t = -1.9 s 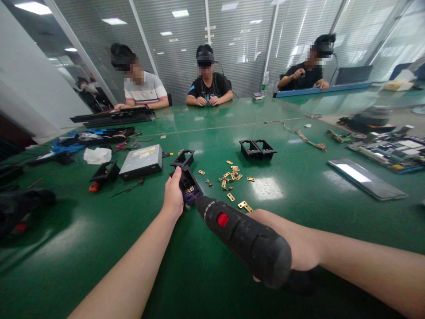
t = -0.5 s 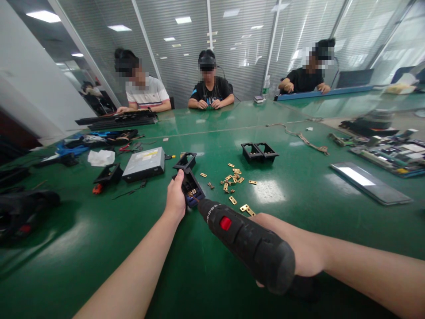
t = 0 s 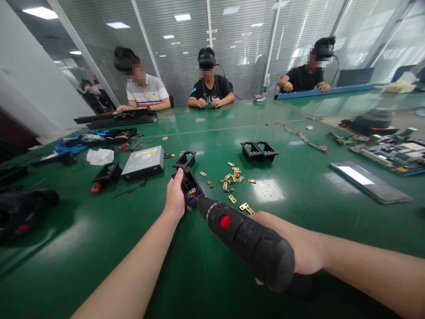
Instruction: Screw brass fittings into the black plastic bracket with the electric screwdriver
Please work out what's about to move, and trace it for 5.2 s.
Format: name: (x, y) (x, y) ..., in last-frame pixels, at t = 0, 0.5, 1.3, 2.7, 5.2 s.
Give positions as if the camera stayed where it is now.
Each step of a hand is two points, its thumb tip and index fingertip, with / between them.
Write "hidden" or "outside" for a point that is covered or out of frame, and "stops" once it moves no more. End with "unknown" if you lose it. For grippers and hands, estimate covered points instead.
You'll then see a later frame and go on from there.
black electric screwdriver with red switch: (247, 238) (246, 238) (249, 238) (252, 261) (247, 238)
left hand: (182, 165)/(187, 173) (181, 165)/(187, 172) (180, 165)/(186, 172) (169, 167)/(179, 176) (181, 166)/(186, 172)
right hand: outside/(258, 264) outside/(261, 267) outside/(259, 264) outside/(244, 270) outside/(254, 263)

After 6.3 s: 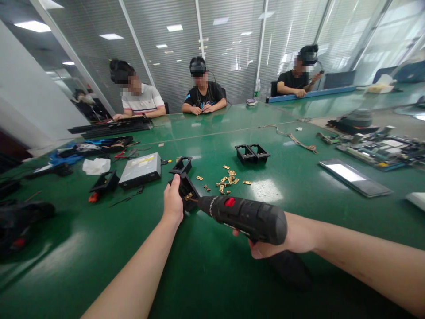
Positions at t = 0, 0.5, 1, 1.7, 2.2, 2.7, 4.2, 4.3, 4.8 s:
black electric screwdriver with red switch: (246, 215) (243, 225) (245, 223) (246, 222) (246, 221) (246, 216) (244, 229) stops
right hand: (249, 274)/(216, 219) (237, 273)/(239, 248) (248, 266)/(251, 251) (243, 268)/(239, 249) (244, 267)/(244, 251) (243, 275)/(227, 237) (248, 294)/(248, 256) (249, 291)/(248, 256) (248, 288)/(245, 255)

